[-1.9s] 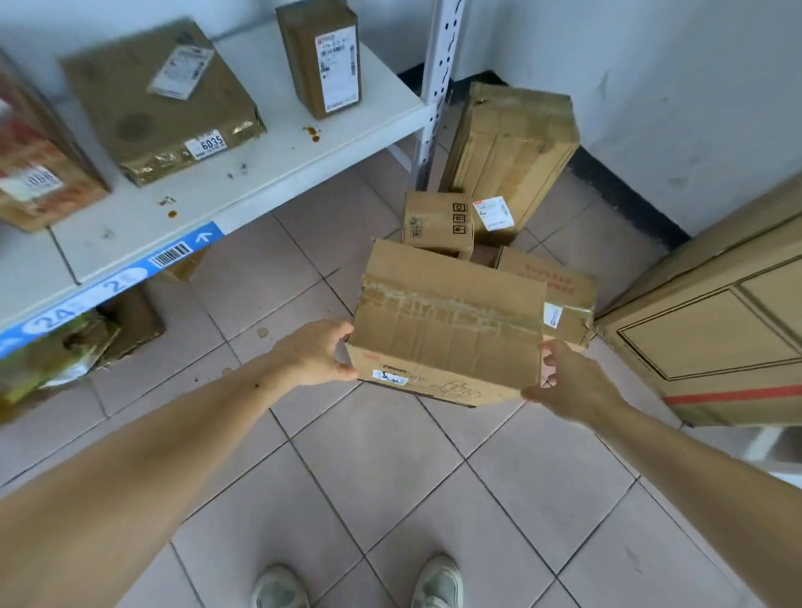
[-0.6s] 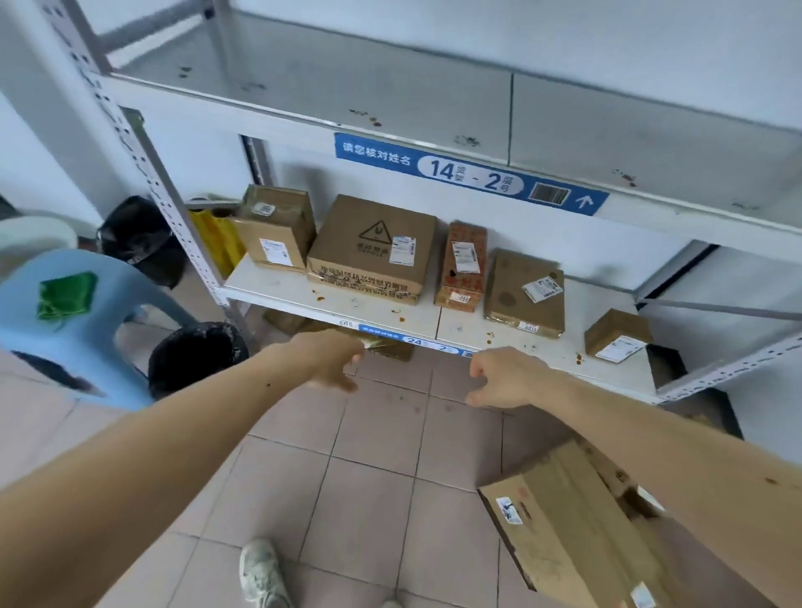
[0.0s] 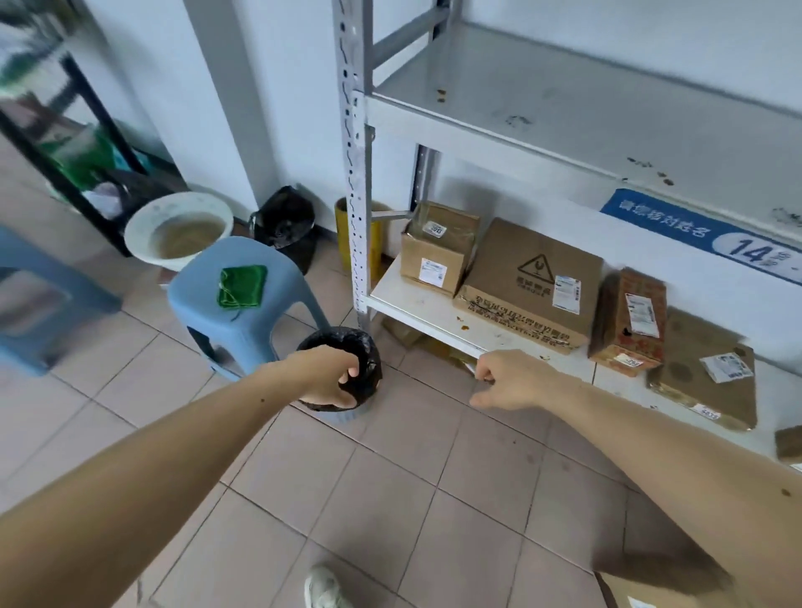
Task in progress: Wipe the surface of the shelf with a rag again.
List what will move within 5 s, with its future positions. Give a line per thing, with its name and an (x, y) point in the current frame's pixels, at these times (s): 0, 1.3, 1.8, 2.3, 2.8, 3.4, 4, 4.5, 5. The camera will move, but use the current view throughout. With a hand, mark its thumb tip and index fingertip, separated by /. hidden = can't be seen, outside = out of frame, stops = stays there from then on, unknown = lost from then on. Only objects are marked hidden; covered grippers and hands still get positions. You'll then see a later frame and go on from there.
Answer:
green rag: (242, 286) (238, 283) (239, 285) (242, 286) (253, 251) (361, 174) (557, 81) (550, 87) (510, 104)
gray trash bin with black liner: (341, 370) (341, 370) (340, 370) (312, 376) (301, 327) (341, 284) (435, 261) (461, 249) (459, 239)
left hand: (354, 400)/(355, 374) (267, 365)/(262, 363) (307, 379)/(300, 384) (270, 372)/(268, 379) (246, 319)/(242, 328) (281, 243)/(276, 253) (384, 215)/(367, 228) (411, 220)/(400, 231) (409, 204)/(395, 218)
right hand: (469, 399)/(476, 377) (209, 306)/(227, 286) (210, 306)/(227, 284) (231, 300)/(236, 288) (247, 232)/(259, 235) (343, 178)/(361, 130) (555, 62)/(562, 61) (542, 100)/(564, 72) (519, 107)/(512, 98)

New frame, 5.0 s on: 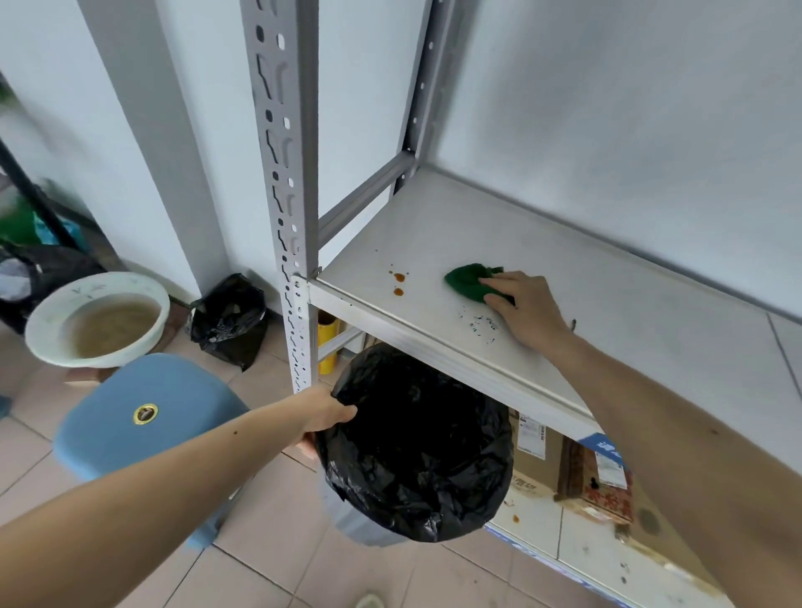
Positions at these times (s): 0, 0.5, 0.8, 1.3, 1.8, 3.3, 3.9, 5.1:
green rag: (477, 283) (470, 371) (527, 296) (472, 356) (495, 389) (564, 433) (773, 385) (790, 535)
gray trash bin with black liner: (416, 448) (435, 463) (449, 468) (471, 472) (479, 504) (539, 520) (684, 597) outside
left hand: (356, 411)/(340, 415) (376, 413)/(359, 413) (389, 424)/(372, 424) (403, 437)/(387, 445) (409, 458)/(389, 464) (470, 475)/(442, 477) (603, 540)/(576, 545) (689, 591)/(636, 567)
right hand: (487, 298)/(480, 282) (488, 382)/(474, 362) (547, 297)/(531, 286) (490, 374)/(474, 353) (516, 404)/(499, 380) (581, 419)/(557, 413) (798, 390)/(785, 402) outside/(794, 512)

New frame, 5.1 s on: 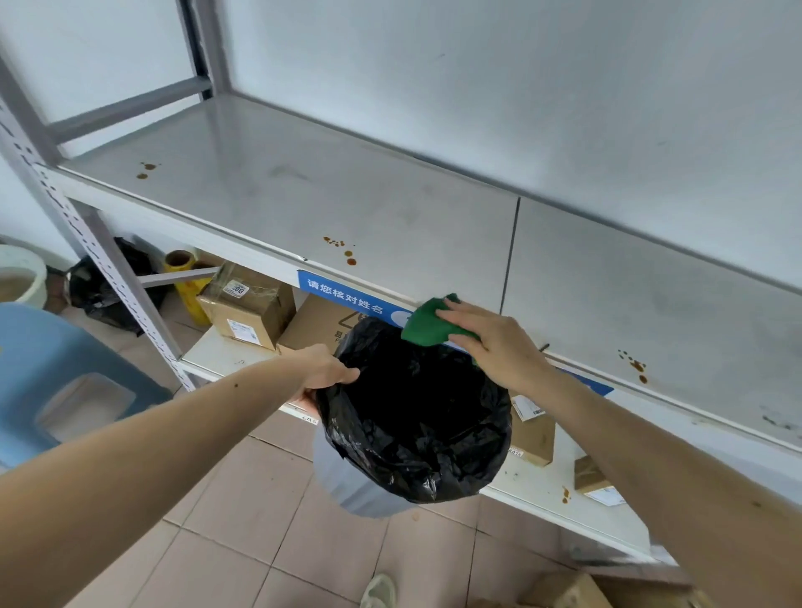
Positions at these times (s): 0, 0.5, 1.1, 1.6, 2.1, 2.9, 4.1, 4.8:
green rag: (434, 323) (446, 302) (462, 317) (619, 419) outside (745, 457) outside outside
gray trash bin with black liner: (415, 411) (421, 415) (430, 426) (517, 508) (680, 554) (704, 532) (751, 560) (753, 557)
left hand: (361, 379)/(343, 378) (370, 379)/(353, 381) (381, 385)/(365, 387) (476, 443)/(449, 437) (627, 495)/(589, 489) (653, 485)/(605, 477) (697, 510)/(651, 500) (698, 505)/(658, 497)
right hand: (454, 334)/(440, 308) (462, 326)/(449, 297) (482, 332)/(472, 302) (639, 436)/(627, 401) outside (778, 474)/(751, 442) outside outside

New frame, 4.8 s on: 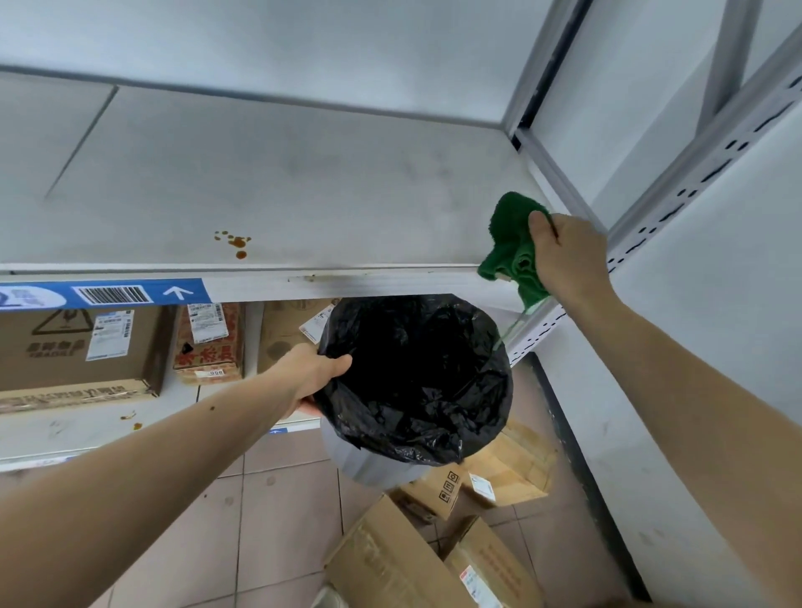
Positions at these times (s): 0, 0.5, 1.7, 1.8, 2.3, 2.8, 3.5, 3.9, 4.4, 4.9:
green rag: (518, 243) (480, 204) (500, 211) (507, 196) (420, 198) (394, 141) (263, 165) (51, 242) (130, 101) outside
gray trash bin with black liner: (415, 380) (390, 369) (343, 364) (357, 361) (365, 359) (358, 349) (228, 367) (109, 381) (0, 380) outside
left hand: (354, 358)/(337, 366) (326, 350)/(312, 361) (280, 345)/(270, 358) (296, 343)/(287, 353) (302, 334)/(300, 341) (290, 324)/(288, 322) (139, 357)/(144, 357) (0, 371)/(9, 373) outside outside
right hand: (538, 209)/(539, 251) (464, 214)/(481, 199) (482, 215)/(511, 202) (477, 197)/(517, 190) (421, 212)/(420, 186) (377, 150)/(394, 131) (239, 181)/(265, 153) (60, 256)/(49, 221) (79, 116)/(125, 89) outside

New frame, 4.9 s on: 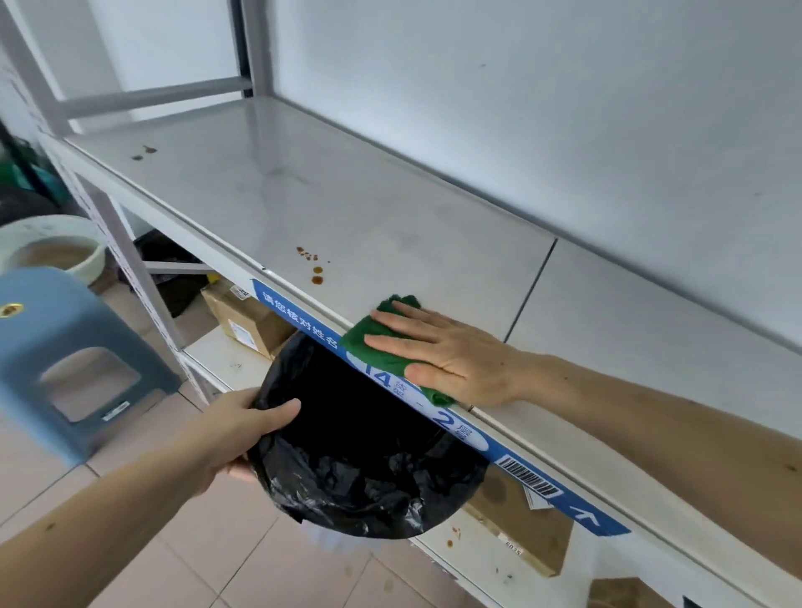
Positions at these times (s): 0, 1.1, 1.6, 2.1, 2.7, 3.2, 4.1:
green rag: (386, 338) (376, 253) (232, 221) (351, 154) (247, 174) (273, 111) (137, 158)
gray trash bin with black liner: (363, 439) (269, 383) (213, 346) (173, 304) (150, 280) (130, 269) (105, 258)
left hand: (303, 402)/(299, 400) (200, 363)/(199, 368) (147, 322)/(150, 328) (114, 284)/(118, 289) (93, 258)/(99, 268) (75, 253)/(81, 261) (35, 245)/(44, 256)
right hand: (402, 361)/(368, 331) (369, 262)/(366, 236) (232, 234)/(225, 209) (318, 153)/(354, 149) (236, 183)/(247, 162) (252, 112)/(275, 105) (142, 168)/(132, 144)

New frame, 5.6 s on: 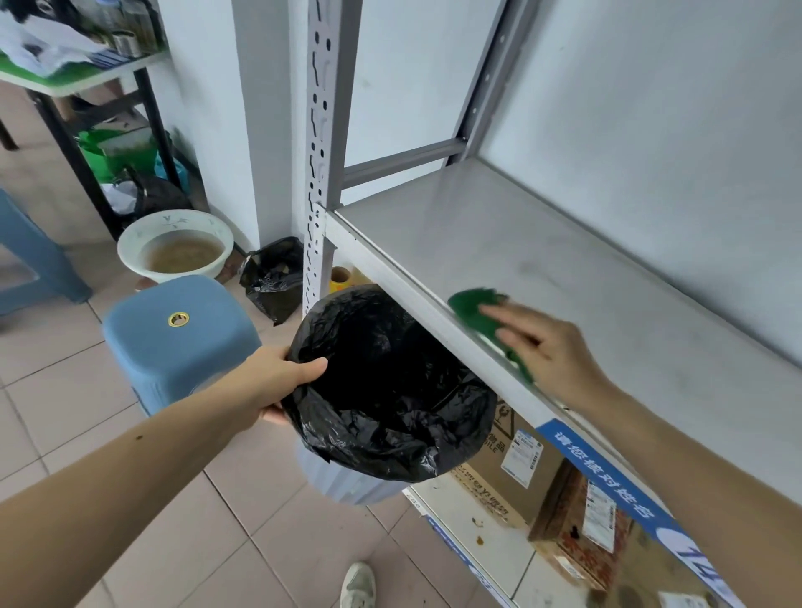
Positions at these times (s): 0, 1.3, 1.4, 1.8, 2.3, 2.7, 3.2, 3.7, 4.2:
green rag: (484, 318) (272, 417) (272, 419) (270, 430) (266, 438) (251, 427) (214, 383) (168, 341) (174, 342)
gray trash bin with black liner: (388, 386) (267, 445) (262, 447) (263, 448) (272, 449) (272, 458) stops
left hand: (330, 360)/(323, 364) (221, 428)/(219, 426) (221, 432)/(219, 429) (231, 442)/(223, 439) (235, 450)/(223, 452) (243, 437)/(240, 418) (207, 398)/(207, 387) (150, 321)/(151, 310) (166, 358)/(173, 332)
right hand: (497, 330)/(483, 298) (274, 391)/(276, 405) (272, 403)/(270, 411) (274, 418)/(271, 417) (269, 440)/(273, 439) (262, 422)/(263, 408) (210, 392)/(228, 373) (194, 326)/(206, 330) (174, 358)/(190, 335)

